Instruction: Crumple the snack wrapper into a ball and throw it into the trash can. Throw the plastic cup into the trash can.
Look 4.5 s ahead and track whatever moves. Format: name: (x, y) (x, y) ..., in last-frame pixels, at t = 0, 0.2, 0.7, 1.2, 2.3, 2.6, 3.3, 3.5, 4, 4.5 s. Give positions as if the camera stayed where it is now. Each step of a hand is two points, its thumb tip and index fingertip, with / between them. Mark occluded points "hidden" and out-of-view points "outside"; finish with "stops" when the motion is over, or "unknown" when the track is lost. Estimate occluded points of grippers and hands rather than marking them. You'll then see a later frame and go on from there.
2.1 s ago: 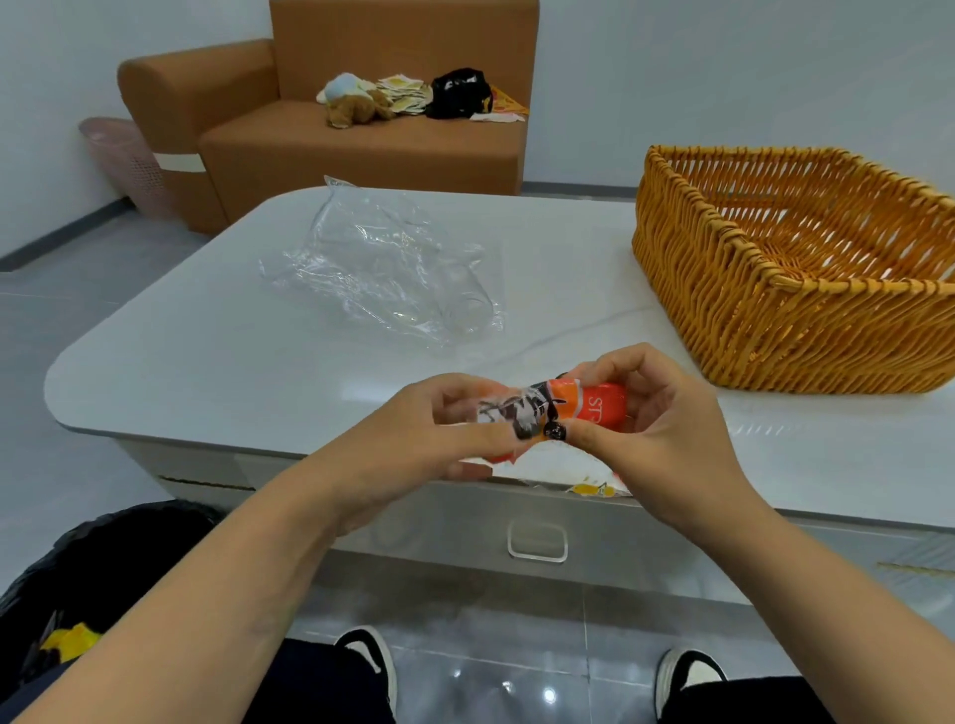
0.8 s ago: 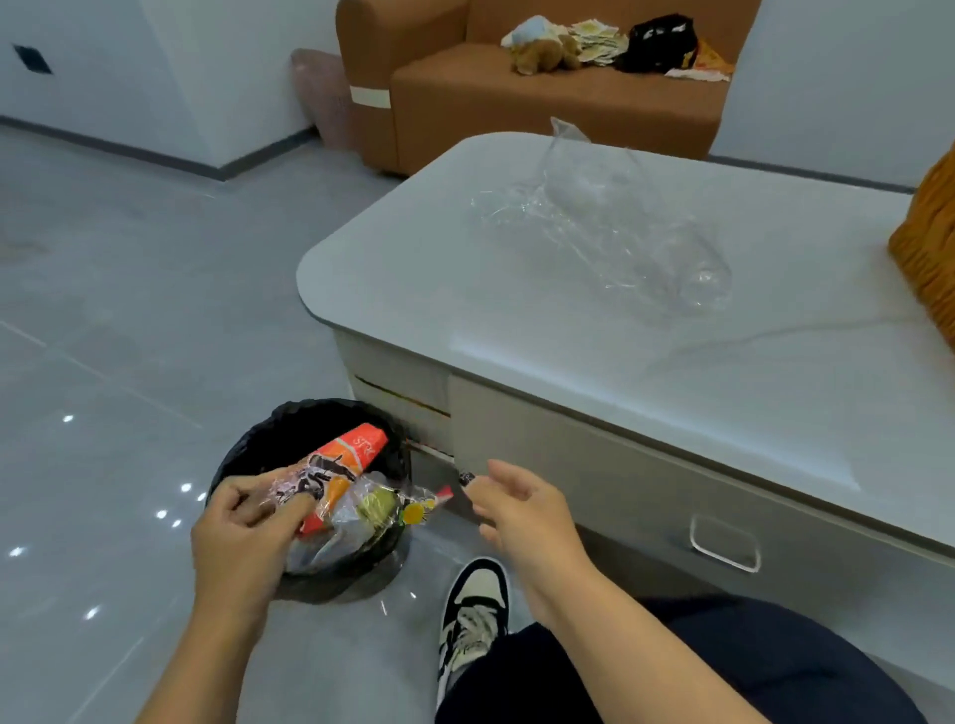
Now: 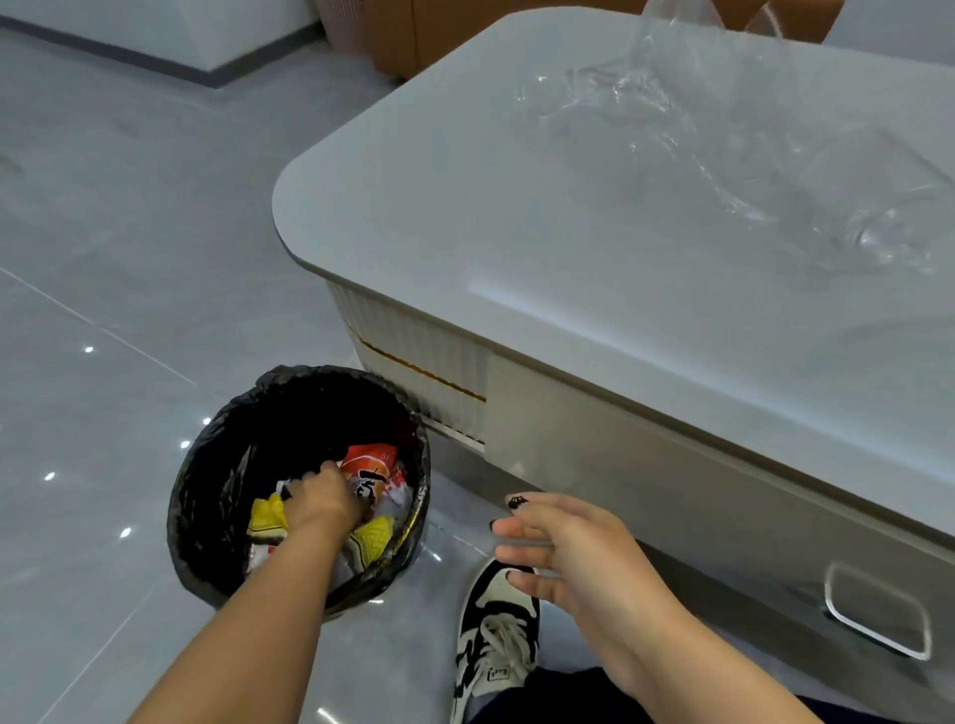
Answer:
red and clear snack wrapper: (369, 475) (367, 469) (359, 453) stops
clear plastic cup: (873, 202) (873, 202) (873, 202) (873, 202) (873, 202) (873, 202) (950, 156) outside outside (573, 516)
left hand: (372, 496)/(330, 476) (377, 474)/(323, 463) (382, 433)/(349, 393) (738, 288)/(736, 273) outside outside outside/(861, 163) outside outside (635, 626)/(568, 329)
right hand: (515, 513)/(505, 505) (521, 512)/(510, 500) (710, 462)/(679, 436) outside outside outside outside outside unknown

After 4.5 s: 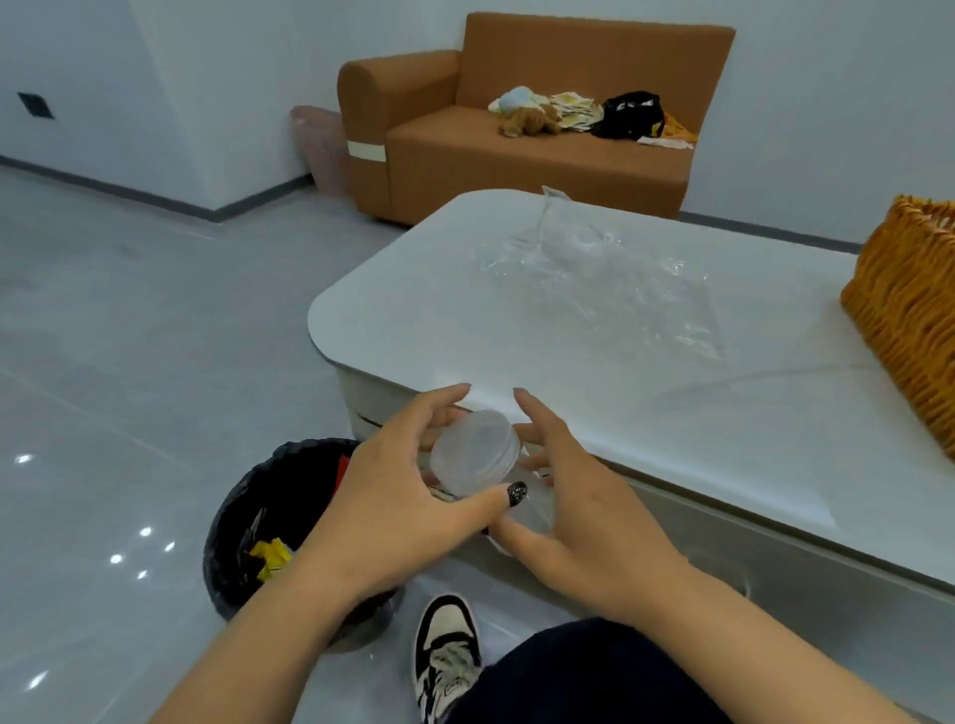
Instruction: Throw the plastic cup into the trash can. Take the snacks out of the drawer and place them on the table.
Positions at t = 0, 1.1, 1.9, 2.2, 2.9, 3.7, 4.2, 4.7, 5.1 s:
white drawer with metal handle: (716, 567) (716, 567) (716, 567) (716, 567) (730, 621) outside outside outside outside
yellow-wrapped orange cake with barcode: hidden hidden hidden hidden hidden (861, 692) (861, 692) (861, 692) (824, 662)
left hand: (509, 492)/(480, 382) (340, 532)/(319, 508) (718, 464)/(709, 455) (687, 523)/(679, 517) (722, 557)/(706, 521) (758, 693)/(738, 660) outside (729, 673)/(742, 588) (716, 617)/(744, 576)
right hand: (476, 512)/(514, 379) (447, 539)/(444, 481) (779, 551)/(758, 483) (767, 661)/(735, 609) (760, 649)/(757, 633) outside/(814, 669) outside outside/(822, 713) (886, 700)/(831, 669)

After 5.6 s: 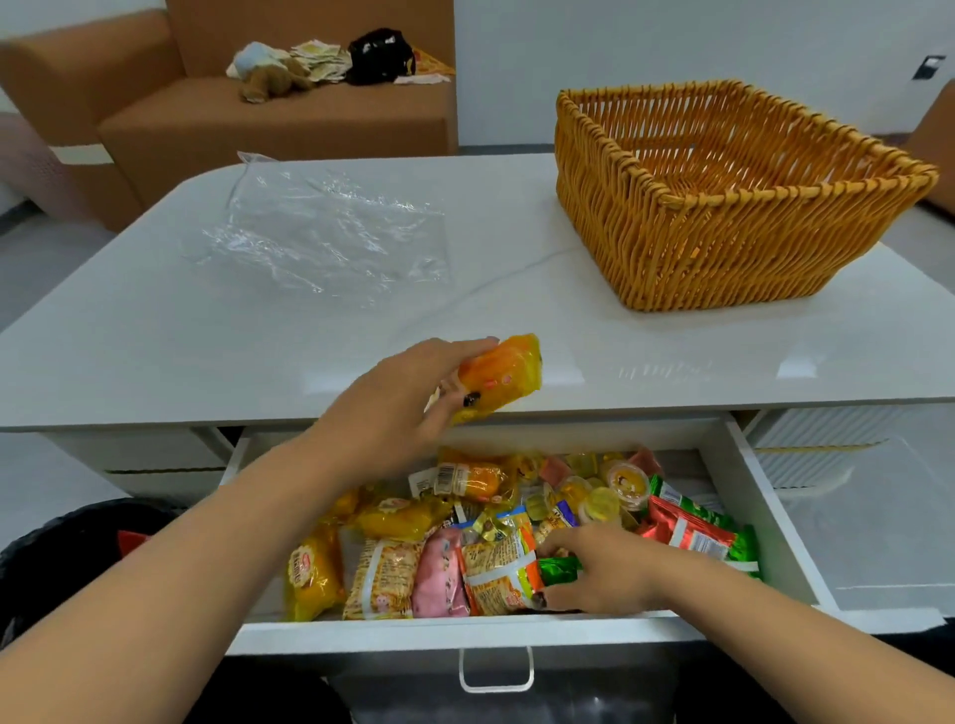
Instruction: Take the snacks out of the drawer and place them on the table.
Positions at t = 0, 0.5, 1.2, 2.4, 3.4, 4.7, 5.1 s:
yellow-wrapped orange cake with barcode: (492, 376) (484, 337) (472, 339) stops
orange and green snack packet pair: (522, 567) (480, 561) (596, 332) (576, 304) stops
yellow cake and orange snack packet pair: (351, 576) (351, 576) (351, 576) (359, 577) (411, 258) (494, 262) (494, 262)
left hand: (464, 386)/(494, 331) (455, 352)/(455, 287) (401, 525)/(391, 464) (365, 565)/(404, 492) (375, 303)/(420, 235) (520, 514)/(539, 494) (550, 478)/(565, 453)
right hand: (534, 594)/(528, 543) (494, 570)/(478, 530) (603, 324)/(593, 328) (612, 558)/(550, 497) (610, 552)/(553, 502) (575, 511)/(553, 460) (590, 530)/(590, 492)

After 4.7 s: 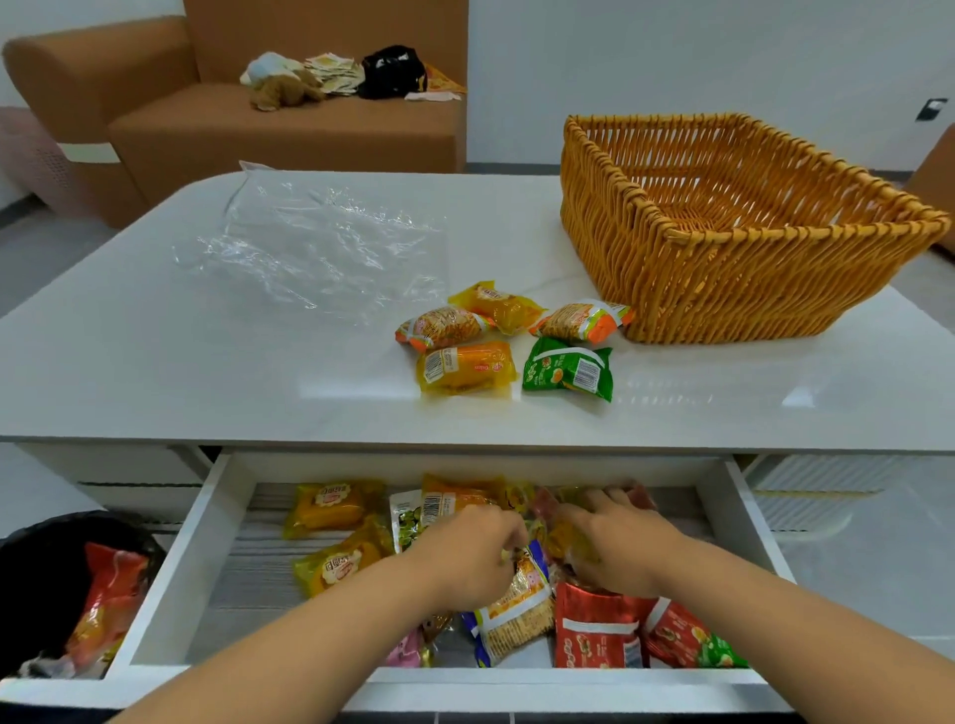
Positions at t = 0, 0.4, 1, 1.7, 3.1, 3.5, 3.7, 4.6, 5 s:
pink and orange jelly cup pair: (546, 511) (550, 511) (561, 534) (465, 410) (490, 329) stops
yellow-green and orange jelly cup pair: hidden hidden (631, 509) (555, 378) (556, 333) stops
orange-yellow jelly cups: hidden hidden (600, 551) (600, 551) (600, 551) (576, 558) (576, 558) (684, 545) (652, 467)
left hand: (508, 553)/(529, 532) (541, 515)/(558, 488) (560, 556)/(564, 514) (483, 455)/(488, 412) (530, 534)/(557, 483) (505, 561)/(525, 507) (513, 566)/(535, 513) (594, 561)/(616, 524) (596, 550)/(616, 523)
right hand: (566, 552)/(545, 494) (581, 574)/(583, 531) (614, 541)/(605, 491) (538, 403)/(539, 360) (578, 532)/(593, 509) (548, 551)/(571, 498) (550, 560)/(568, 504) (682, 568)/(696, 566) (625, 490)/(628, 485)

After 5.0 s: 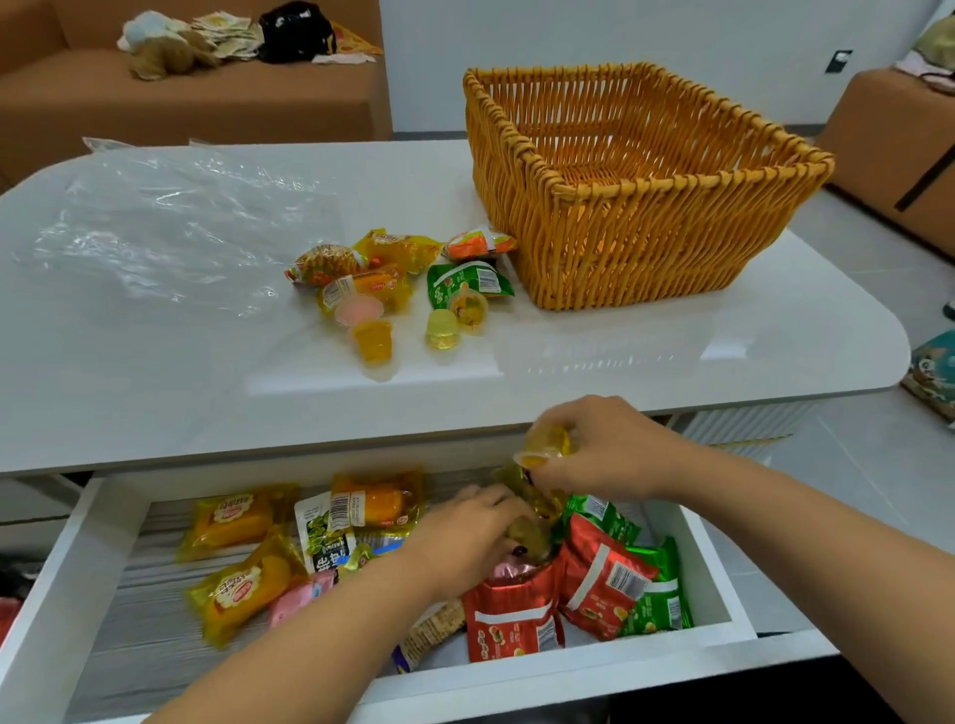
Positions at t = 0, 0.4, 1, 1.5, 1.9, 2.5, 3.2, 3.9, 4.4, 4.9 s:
orange-yellow jelly cups: (545, 445) (518, 339) (406, 335) stops
pale yellow jelly cups: (525, 537) (447, 433) (378, 330) (359, 326) stops
yellow-orange jelly cup: hidden hidden hidden hidden hidden (512, 483) (542, 503) (441, 505) (315, 448) (325, 333)
orange and pink jelly cup pair: (539, 475) (539, 475) (539, 475) (539, 475) (539, 475) (539, 475) (566, 487) (512, 502) (488, 516) (419, 382)
left hand: (516, 530)/(537, 499) (431, 452)/(439, 402) (387, 339)/(354, 288) (407, 338)/(324, 257) (388, 359)/(322, 285) (474, 496)/(495, 442) (528, 491)/(546, 461) (445, 505)/(457, 469) (327, 443)/(336, 402) (334, 352)/(328, 313)
right hand: (525, 470)/(531, 463) (485, 342)/(496, 315) (444, 325)/(501, 294) (440, 341)/(458, 285) (429, 391)/(450, 317) (569, 507)/(589, 465) (579, 498)/(589, 516) (502, 516)/(541, 453) (480, 523)/(464, 496) (409, 394)/(393, 353)

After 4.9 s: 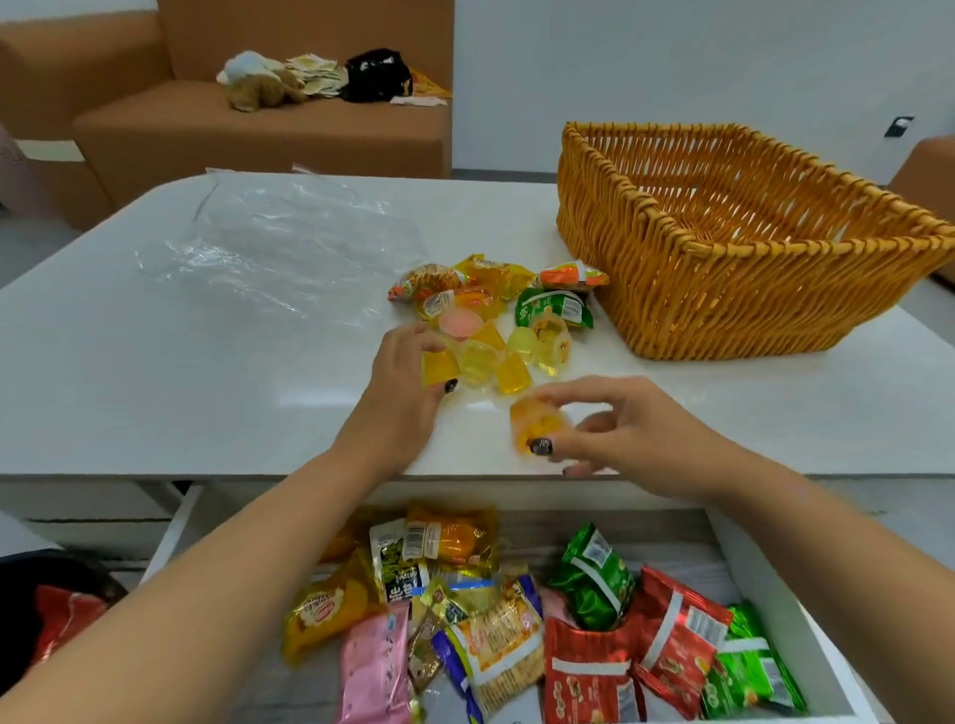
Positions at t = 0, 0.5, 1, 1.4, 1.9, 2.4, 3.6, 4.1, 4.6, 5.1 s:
yellow-orange jelly cup: (439, 366) (435, 382) (411, 369) stops
orange and pink jelly cup pair: (537, 424) (508, 310) (509, 312) (509, 312) (509, 312) (509, 312) (509, 312) hidden hidden hidden
red and green snack packet pair: (591, 634) (591, 634) (591, 634) (591, 634) (581, 620) (601, 607) (568, 487) (500, 265) (489, 288) (489, 288)
blue-edged yellow snack packet: (497, 645) (497, 645) (497, 645) (497, 645) (508, 625) (510, 635) (424, 374) (416, 379) (361, 337) (407, 292)
left hand: (443, 384)/(441, 346) (455, 386)/(413, 298) (442, 362)/(379, 307) (525, 559)/(554, 483) (514, 646)/(519, 559) (485, 633)/(497, 614) (404, 384)/(409, 381) (390, 385)/(396, 364) (344, 353)/(328, 287) (392, 319)/(387, 262)
right hand: (540, 438)/(524, 395) (524, 293)/(545, 264) (523, 393)/(526, 351) (673, 622)/(649, 569) (598, 662)/(570, 604) (632, 628)/(648, 632) (580, 502)/(568, 473) (497, 249)/(506, 238) (510, 322)/(539, 261) (532, 424)/(555, 363)

